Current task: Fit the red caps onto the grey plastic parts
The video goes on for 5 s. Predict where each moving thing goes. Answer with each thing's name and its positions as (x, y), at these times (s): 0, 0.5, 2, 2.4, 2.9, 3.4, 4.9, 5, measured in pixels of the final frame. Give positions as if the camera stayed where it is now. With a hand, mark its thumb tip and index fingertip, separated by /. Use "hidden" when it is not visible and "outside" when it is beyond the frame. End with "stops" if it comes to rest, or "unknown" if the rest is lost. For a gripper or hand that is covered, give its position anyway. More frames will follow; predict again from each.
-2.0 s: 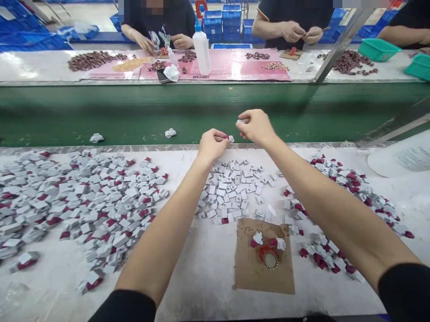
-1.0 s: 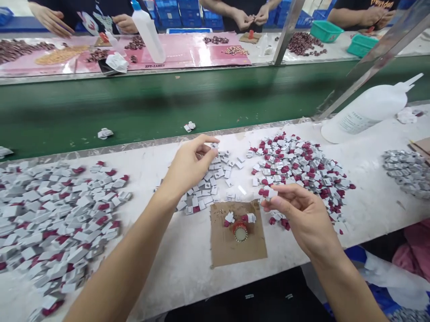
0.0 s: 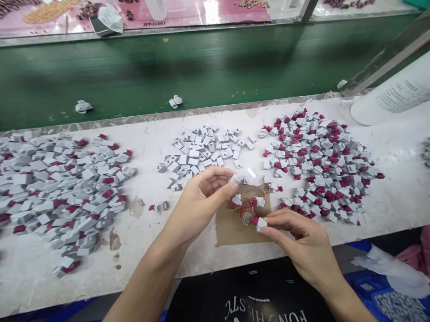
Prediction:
grey part with red cap: (259, 223) (286, 191) (213, 100) (118, 97) stops
grey part with red cap: hidden hidden hidden (297, 138) (269, 204) (266, 218) (283, 182) (282, 182)
small grey plastic block: (234, 182) (261, 182) hidden hidden hidden hidden hidden hidden
left hand: (242, 181)/(238, 178) (273, 187)/(269, 179) (214, 104)/(211, 100) (281, 165)/(286, 149) (276, 208)/(274, 216) (230, 165)/(236, 164) (274, 183)/(273, 176) (274, 182)/(272, 177)
right hand: (260, 226)/(263, 227) (291, 187)/(279, 184) (297, 144)/(296, 148) (298, 152)/(290, 148) (278, 212)/(268, 210) (276, 221)/(269, 221) (289, 182)/(288, 178) (286, 183)/(287, 179)

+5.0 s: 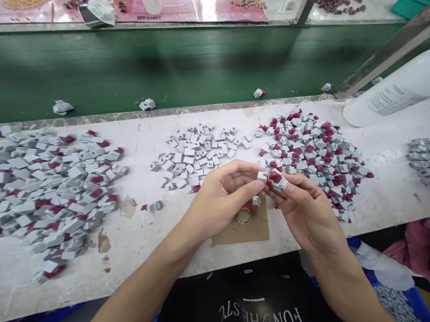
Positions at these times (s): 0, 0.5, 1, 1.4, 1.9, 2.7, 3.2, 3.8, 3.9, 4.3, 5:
grey part with red cap: (278, 180) (265, 159) (205, 89) (145, 96) stops
grey part with red cap: (259, 93) (259, 93) (236, 93) (257, 118) (281, 169) (259, 217) (257, 223) (273, 197) (270, 196) (249, 140) (181, 85)
grey part with red cap: (327, 88) (327, 88) (327, 88) (327, 88) (327, 88) (327, 88) (327, 88) (327, 88) (327, 88) (327, 88) (253, 118)
small grey plastic block: (262, 177) (255, 169) hidden hidden hidden hidden hidden hidden hidden hidden hidden
small grey plastic block: hidden hidden hidden hidden (230, 147) (235, 186) (234, 188) (259, 189) (258, 191) hidden hidden
left hand: (270, 180)/(268, 176) (267, 175)/(264, 172) (208, 98)/(205, 97) (205, 126)/(219, 119) (231, 150)/(232, 149) (242, 190)/(239, 189) (240, 191)/(238, 187) (267, 193)/(267, 189) (267, 197)/(267, 192) (242, 146)/(244, 146) (222, 129)/(230, 122)
right hand: (282, 182)/(283, 177) (265, 173)/(263, 172) (236, 97)/(231, 94) (260, 130)/(263, 129) (285, 172)/(279, 169) (265, 218)/(262, 216) (264, 223)/(263, 220) (279, 197)/(280, 191) (271, 199)/(275, 193) (255, 141)/(252, 131) (254, 104)/(249, 110)

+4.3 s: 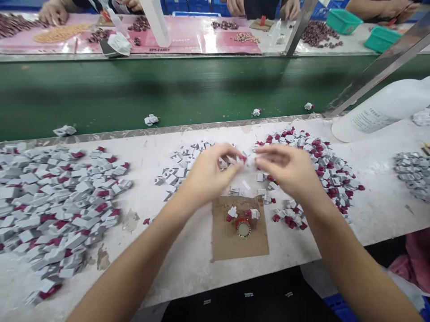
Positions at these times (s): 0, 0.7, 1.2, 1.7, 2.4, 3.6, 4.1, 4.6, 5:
grey part with red cap: (247, 161) (190, 113) stops
grey part with red cap: (257, 113) (249, 135) (291, 197) (279, 212) (252, 244) (250, 240) (265, 225) (250, 216) (224, 183)
small grey plastic block: hidden hidden (235, 146) (232, 201) (203, 227) (222, 226) (250, 203) (250, 205) hidden
left hand: (242, 163)/(243, 162) (223, 145)/(230, 138) (235, 149)/(238, 146) (235, 202)/(234, 190) (203, 232)/(210, 221) (226, 230)/(225, 223) (258, 208)/(260, 201) (260, 210)/(263, 204) (250, 192)/(249, 188)
right hand: (252, 157)/(250, 149) (251, 126)/(247, 130) (283, 200)/(279, 191) (274, 217)/(271, 208) (256, 246)/(257, 240) (256, 239)/(255, 238) (277, 206)/(268, 202) (264, 209)/(261, 205) (244, 192)/(242, 189)

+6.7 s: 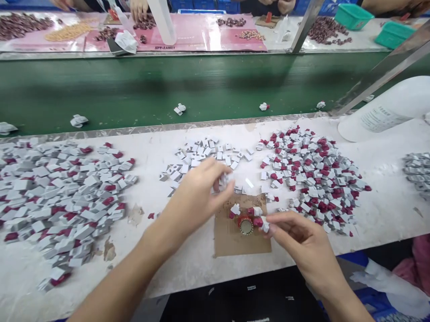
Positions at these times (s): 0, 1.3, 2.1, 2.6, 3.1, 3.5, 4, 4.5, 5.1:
grey part with red cap: (262, 224) (275, 205) (252, 198) (215, 164) (186, 99) (190, 104) stops
grey part with red cap: (264, 106) (264, 106) (264, 106) (264, 106) (205, 107) (250, 133) (268, 172) (265, 219) (256, 230)
small grey plastic block: (223, 181) (257, 201) (248, 199) (231, 175) hidden hidden hidden hidden hidden
small grey plastic block: hidden hidden hidden hidden hidden hidden hidden (224, 162) (208, 223)
left hand: (231, 179)/(234, 178) (268, 209)/(266, 199) (259, 204)/(258, 202) (239, 182)/(241, 178) (199, 111)/(196, 108) (211, 123)/(217, 114) (224, 148)/(231, 148) (226, 166)/(228, 168) (205, 226)/(214, 219)
right hand: (268, 225)/(264, 221) (279, 201)/(282, 201) (263, 201)/(263, 202) (242, 178)/(242, 180) (207, 111)/(201, 107) (246, 133)/(249, 132) (268, 177)/(268, 171) (267, 222)/(262, 215) (265, 235)/(259, 228)

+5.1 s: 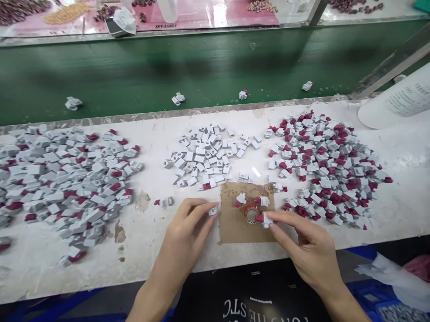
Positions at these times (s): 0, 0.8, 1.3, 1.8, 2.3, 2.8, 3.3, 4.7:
grey part with red cap: (263, 219) (291, 202) (286, 190) (222, 155) (181, 82) (86, 97) stops
grey part with red cap: (243, 95) (243, 95) (243, 95) (243, 95) (200, 84) (279, 177) (264, 216) (287, 176)
small grey plastic block: (213, 211) (262, 198) (270, 187) hidden hidden hidden hidden hidden
left hand: (209, 214)/(218, 207) (269, 206)/(270, 193) (280, 194)/(278, 187) (238, 168)/(238, 160) (191, 97)/(187, 92) (217, 127)/(230, 119) (240, 128)/(240, 122) (273, 182)/(272, 178)
right hand: (271, 225)/(265, 217) (295, 202)/(292, 196) (291, 191)/(290, 185) (237, 161)/(230, 160) (203, 90)/(193, 88) (281, 181)/(282, 172) (269, 220)/(267, 217) (290, 178)/(293, 173)

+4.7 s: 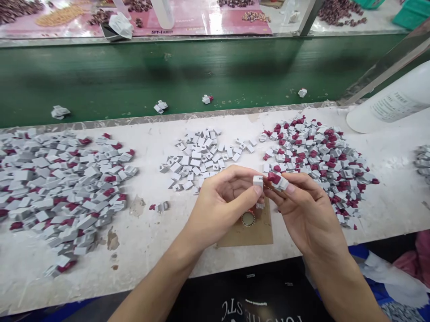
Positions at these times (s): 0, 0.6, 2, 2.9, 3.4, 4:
grey part with red cap: (278, 181) (252, 180) (199, 91) (188, 102) stops
grey part with red cap: (207, 98) (207, 98) (244, 79) (271, 210) (258, 223) (280, 196)
small grey plastic block: hidden hidden hidden (241, 135) (216, 213) (258, 191)
left hand: (267, 186)/(266, 182) (259, 191)/(261, 185) (206, 107)/(200, 100) (239, 140)/(241, 136) (213, 216)/(221, 213) (269, 196)/(267, 190)
right hand: (283, 182)/(285, 177) (264, 187)/(267, 184) (240, 85)/(238, 83) (273, 215)/(271, 209) (264, 228)/(260, 225) (285, 196)/(285, 191)

